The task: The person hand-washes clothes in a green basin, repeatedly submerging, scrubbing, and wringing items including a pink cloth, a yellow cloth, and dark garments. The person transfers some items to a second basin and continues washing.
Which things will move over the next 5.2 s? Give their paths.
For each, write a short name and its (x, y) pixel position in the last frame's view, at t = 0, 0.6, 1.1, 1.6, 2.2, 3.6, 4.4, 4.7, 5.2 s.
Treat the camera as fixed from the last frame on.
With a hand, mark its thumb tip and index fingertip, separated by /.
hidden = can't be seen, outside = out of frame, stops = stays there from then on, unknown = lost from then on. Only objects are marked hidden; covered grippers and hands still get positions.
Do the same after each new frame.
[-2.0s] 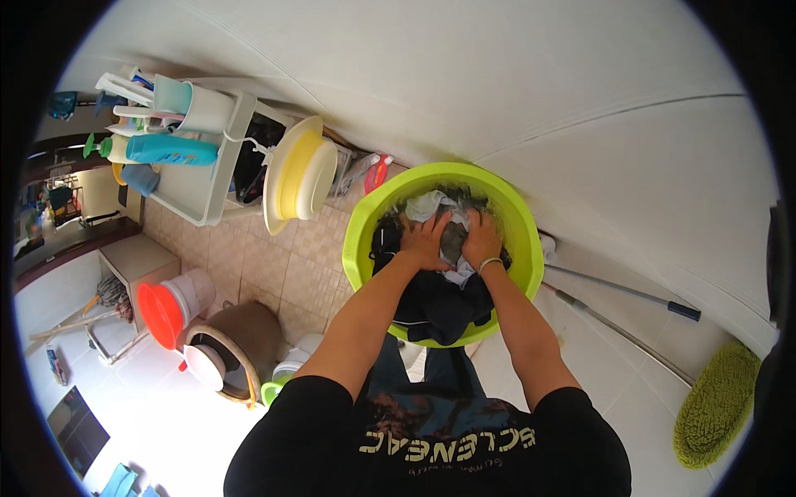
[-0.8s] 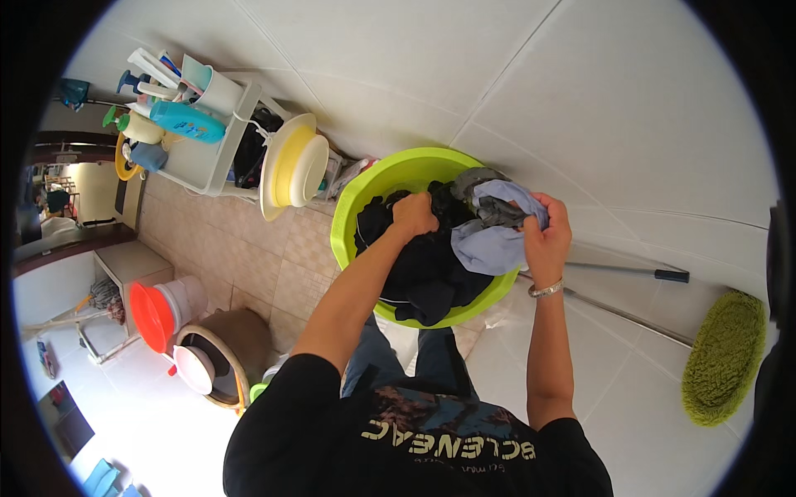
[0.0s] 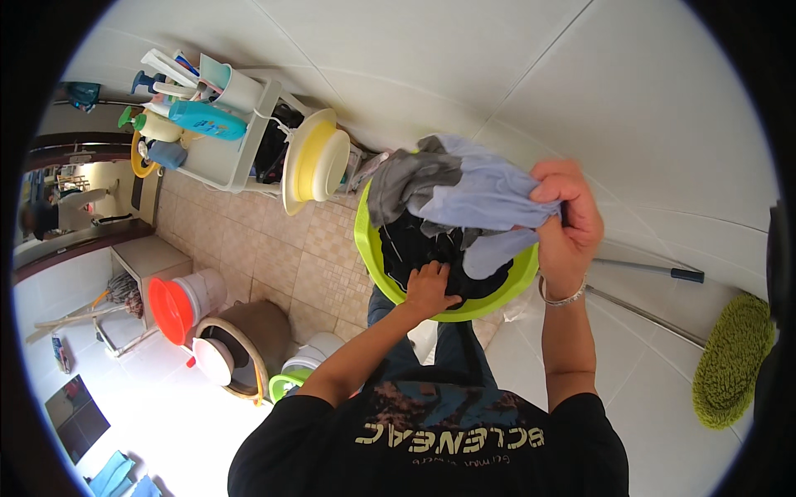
lavender and gray garment: (466, 196) (456, 206) (452, 201) (429, 214) (453, 202) (451, 199) (462, 193) (469, 204) (478, 200)
left hand: (460, 296)/(446, 271) (473, 237)/(460, 188) (459, 222)/(452, 186) (421, 179)/(433, 177) (444, 210)/(428, 192) (443, 208)/(425, 195) (450, 187)/(449, 194) (475, 223)/(465, 209) (449, 178)/(476, 176)
right hand: (543, 207)/(535, 196) (479, 215)/(481, 202) (472, 204)/(477, 190) (404, 251)/(405, 250) (470, 212)/(475, 198) (471, 206)/(479, 203) (489, 200)/(476, 198) (481, 200)/(462, 199) (511, 216)/(458, 217)

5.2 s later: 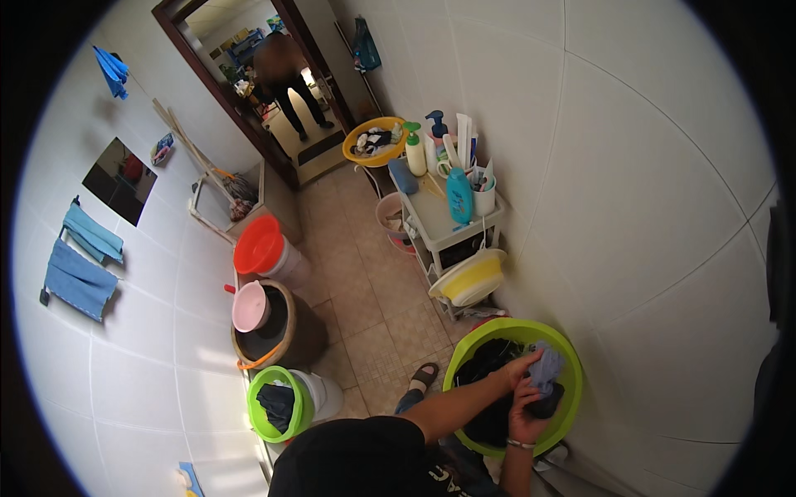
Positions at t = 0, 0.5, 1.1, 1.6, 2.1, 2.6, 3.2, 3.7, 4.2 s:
lavender and gray garment: (545, 375) (537, 389) (531, 380) (316, 376) (272, 405) (272, 405) hidden hidden hidden
white and dark garment with red logo: (526, 370) (526, 370) (526, 370) (526, 370) (526, 370) (526, 370) (524, 370) (547, 389) (554, 378)
black garment with cartoon print: (496, 385) (496, 385) (496, 385) (496, 385) (496, 385) (489, 375) (510, 377) stops
left hand: (538, 350)/(553, 361) (551, 386)/(550, 377) (534, 376)/(533, 369) (311, 372)/(303, 374) (310, 400)/(307, 400) (456, 364)/(461, 358) (477, 375)/(480, 373) (508, 371)/(529, 364) (527, 355)/(538, 331)
right hand: (560, 395)/(528, 375) (519, 387)/(517, 391) (516, 390)/(521, 386) (540, 400)/(542, 399) (532, 404)/(534, 408) (508, 388)/(515, 384) (534, 378)/(533, 380) (566, 397)/(568, 396) (585, 407)/(586, 415)

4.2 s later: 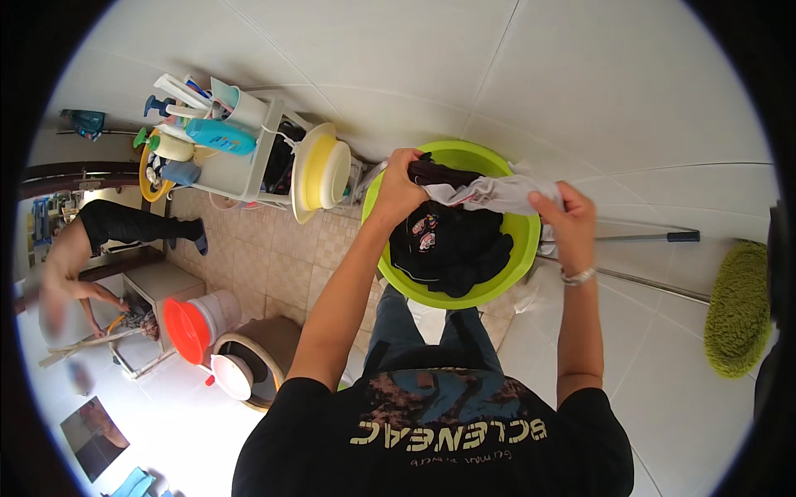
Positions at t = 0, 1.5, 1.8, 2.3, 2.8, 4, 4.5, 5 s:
white and dark garment with red logo: (479, 191) (457, 186) (480, 184) (459, 198) (457, 195) (455, 184) (456, 204) (452, 193)
left hand: (433, 191)/(423, 161) (447, 213)/(427, 172) (443, 191)/(444, 174) (430, 214)/(436, 183) (438, 204)/(438, 187) (433, 202)/(433, 157) (445, 225)/(440, 190) (440, 212)/(435, 190)
right hand: (536, 197)/(544, 203) (474, 210)/(477, 196) (505, 202)/(514, 170) (474, 223)/(474, 199) (461, 206)/(461, 187) (458, 193)/(474, 183) (473, 223)/(467, 198) (470, 200)/(466, 184)

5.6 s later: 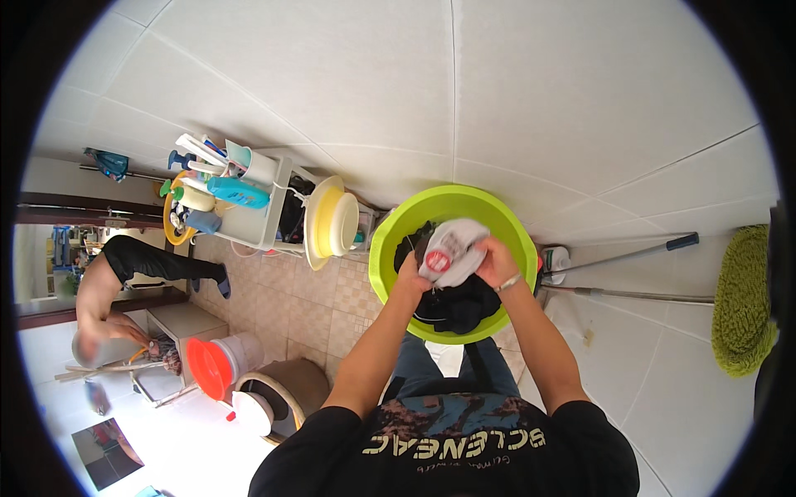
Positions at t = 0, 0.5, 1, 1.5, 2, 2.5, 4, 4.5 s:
white and dark garment with red logo: (450, 252) (454, 254) (461, 253) (466, 267) (456, 275) (470, 262) (424, 262) (411, 289)
left hand: (425, 240)/(438, 236) (473, 277)/(462, 253) (395, 244)/(440, 222) (464, 236)/(461, 230) (461, 256)/(449, 250) (463, 250)/(453, 246) (422, 229)/(426, 244) (437, 247)/(451, 243)
right hand: (478, 244)/(465, 224) (466, 253)/(451, 253) (495, 269)/(456, 259) (462, 281)/(449, 281) (442, 300)/(441, 272) (488, 247)/(449, 246) (474, 230)/(473, 230) (452, 251)/(461, 249)

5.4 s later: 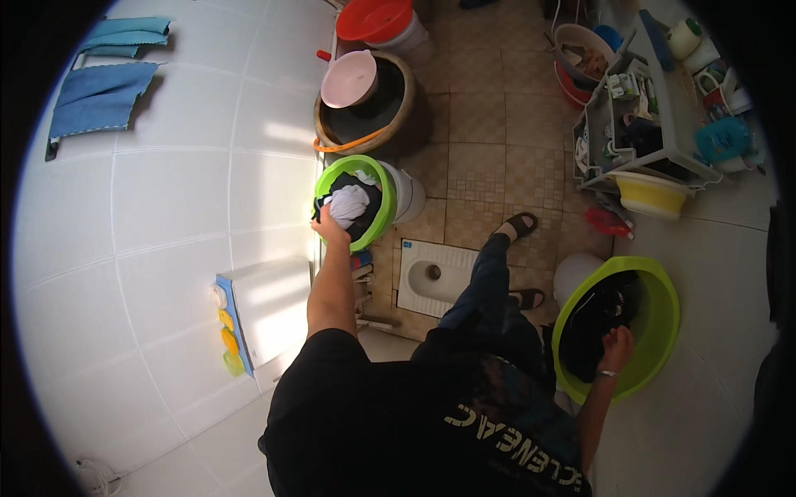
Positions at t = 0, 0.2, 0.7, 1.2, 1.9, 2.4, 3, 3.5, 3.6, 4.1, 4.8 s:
white and dark garment with red logo: (347, 204) (346, 202) (408, 240) (408, 240) hidden hidden hidden hidden hidden hidden hidden
black garment with cartoon print: (616, 307) (616, 307) (616, 307) (611, 315) (630, 322) (643, 319) (647, 332) (625, 300) (629, 304) (656, 350) (630, 313)
left hand: (326, 202)/(323, 203) (343, 214)/(342, 215) (522, 231)/(526, 225) (587, 293)/(607, 284) (625, 315)/(625, 306) (634, 292)/(636, 281) (667, 285)/(666, 277) (608, 294)/(621, 284) (608, 305)/(625, 289) (622, 289)/(630, 285) (622, 289)/(631, 286)
right hand: (622, 327)/(621, 325) (601, 343)/(604, 340) (578, 319)/(609, 318) (603, 368)/(611, 369) (594, 363)/(605, 363) (636, 348)/(636, 347) (647, 371)/(649, 368) (614, 310)/(622, 310) (622, 311)/(626, 310) (682, 397)/(683, 392) (616, 326)/(636, 322)

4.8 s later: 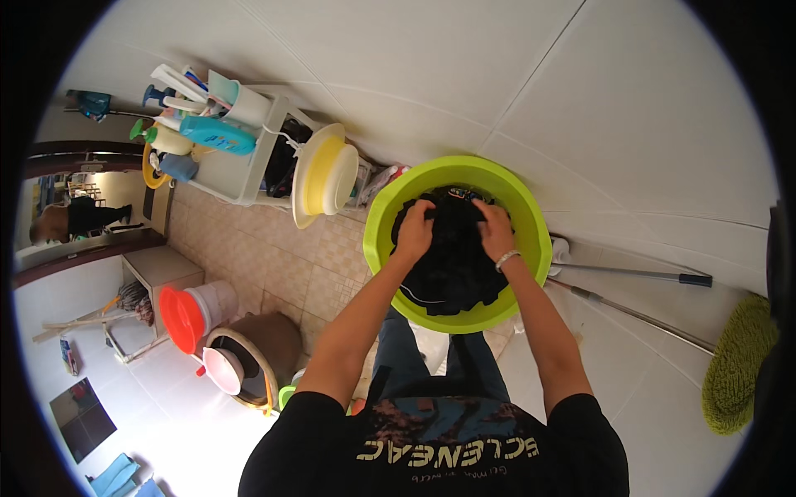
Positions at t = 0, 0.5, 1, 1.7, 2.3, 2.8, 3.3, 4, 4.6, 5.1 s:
black garment with cartoon print: (455, 217) (451, 215) (471, 197) (460, 216) (455, 210) (440, 225) (455, 216) (464, 223) (483, 227) (495, 235)
left hand: (432, 220)/(431, 208) (442, 225)/(443, 215) (470, 207)/(471, 172) (449, 254)/(470, 235) (454, 209)/(449, 200) (437, 211)/(440, 203) (445, 223)/(437, 209) (448, 207)/(457, 210) (445, 204)/(478, 189) (519, 216)/(517, 204)
right hand: (478, 226)/(477, 200) (465, 223)/(463, 204) (489, 213)/(488, 191) (464, 216)/(473, 198) (465, 222)/(468, 203) (436, 213)/(444, 214) (471, 216)/(478, 205) (486, 212)/(485, 217) (513, 229)/(468, 224) (503, 229)/(475, 237)

